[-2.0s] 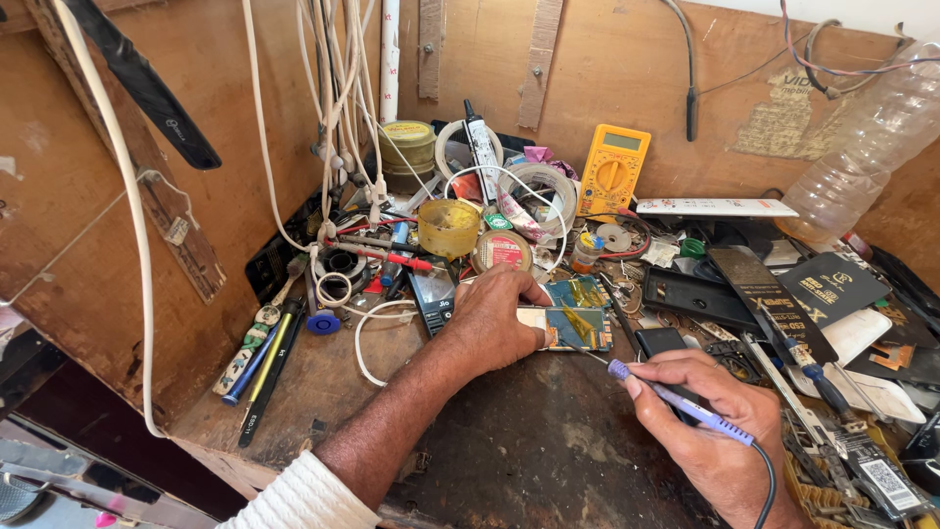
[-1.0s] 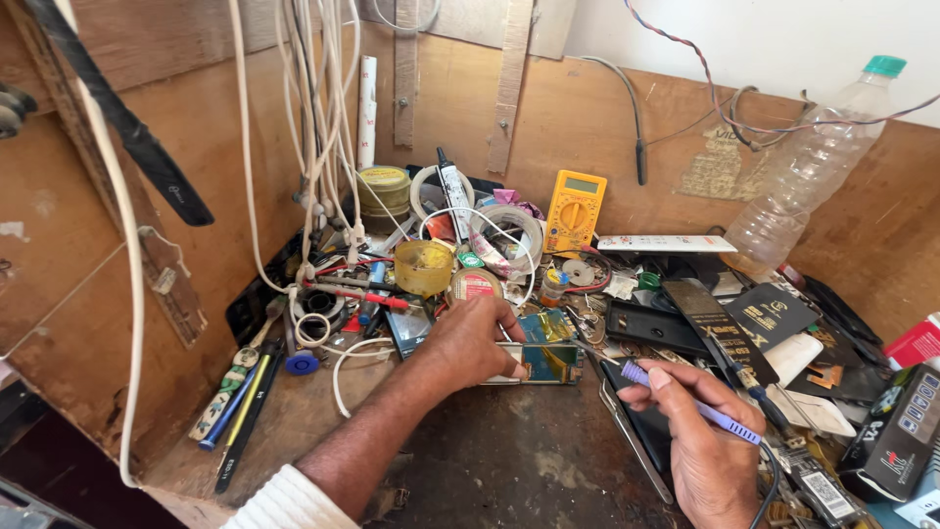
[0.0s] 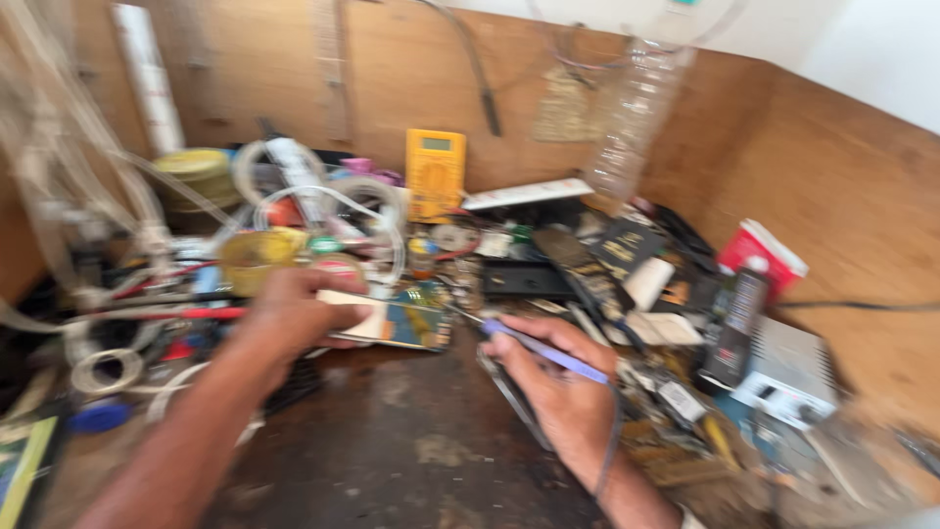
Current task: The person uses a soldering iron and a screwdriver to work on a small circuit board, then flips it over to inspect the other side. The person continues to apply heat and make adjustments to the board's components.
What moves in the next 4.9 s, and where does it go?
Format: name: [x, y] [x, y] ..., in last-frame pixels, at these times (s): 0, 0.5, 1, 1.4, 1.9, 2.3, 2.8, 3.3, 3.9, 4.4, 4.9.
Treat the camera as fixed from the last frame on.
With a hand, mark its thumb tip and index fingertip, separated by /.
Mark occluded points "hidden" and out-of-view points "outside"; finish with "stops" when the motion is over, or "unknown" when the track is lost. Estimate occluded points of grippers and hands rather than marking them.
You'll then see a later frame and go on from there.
blue and cream circuit board: [385, 322] [401, 319] stops
purple soldering iron: [536, 347] [500, 349] [496, 361] stops
left hand: [363, 315]/[363, 299] [389, 322]/[377, 303] [392, 333]/[370, 302] stops
right hand: [504, 342]/[502, 322] [465, 350]/[464, 333] [463, 372]/[461, 363] [468, 371]/[466, 346] stops

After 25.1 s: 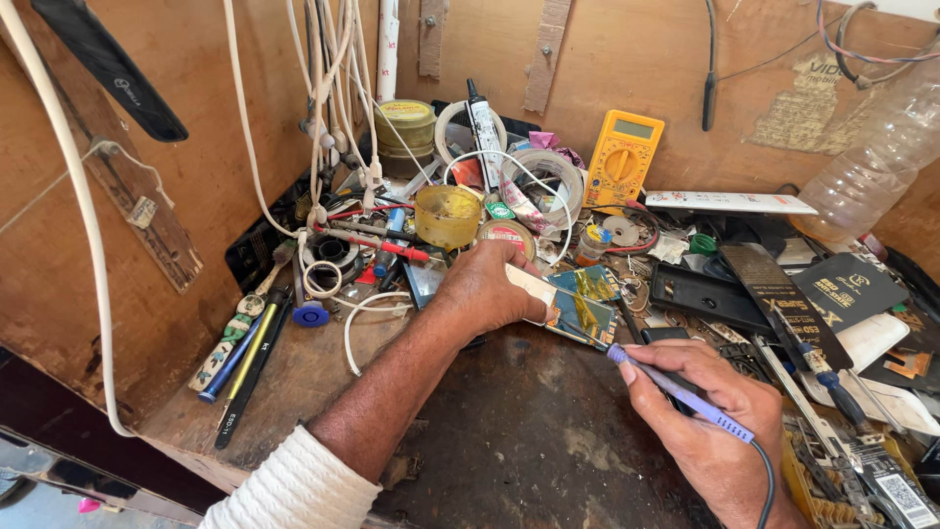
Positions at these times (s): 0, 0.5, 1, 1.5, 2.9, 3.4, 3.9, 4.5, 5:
right hand: [627, 377]/[631, 352] [629, 375]/[631, 348] [630, 375]/[634, 350] [630, 374]/[633, 349] [632, 372]/[637, 347] [630, 373]/[632, 348] [629, 370]/[633, 347] [628, 373]/[631, 348] [640, 368]/[648, 343]

